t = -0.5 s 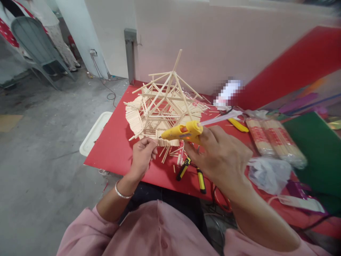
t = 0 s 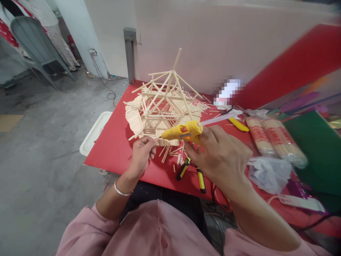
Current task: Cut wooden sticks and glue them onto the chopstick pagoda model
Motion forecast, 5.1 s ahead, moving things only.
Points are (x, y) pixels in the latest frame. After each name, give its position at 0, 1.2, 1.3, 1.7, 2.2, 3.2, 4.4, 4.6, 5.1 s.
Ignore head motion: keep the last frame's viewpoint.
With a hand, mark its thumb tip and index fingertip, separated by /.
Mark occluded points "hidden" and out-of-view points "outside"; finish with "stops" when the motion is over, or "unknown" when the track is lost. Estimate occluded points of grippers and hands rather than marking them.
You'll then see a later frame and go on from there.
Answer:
yellow hot glue gun: (184, 132) (183, 130) (183, 130) (183, 127) (179, 129) (178, 130) (175, 127) (175, 127) (178, 125)
right hand: (189, 138)/(197, 127) (189, 137)/(194, 127) (190, 137)/(195, 126) (189, 134)/(196, 122) (188, 136)/(192, 124) (189, 136)/(189, 125) (186, 134)/(188, 123) stops

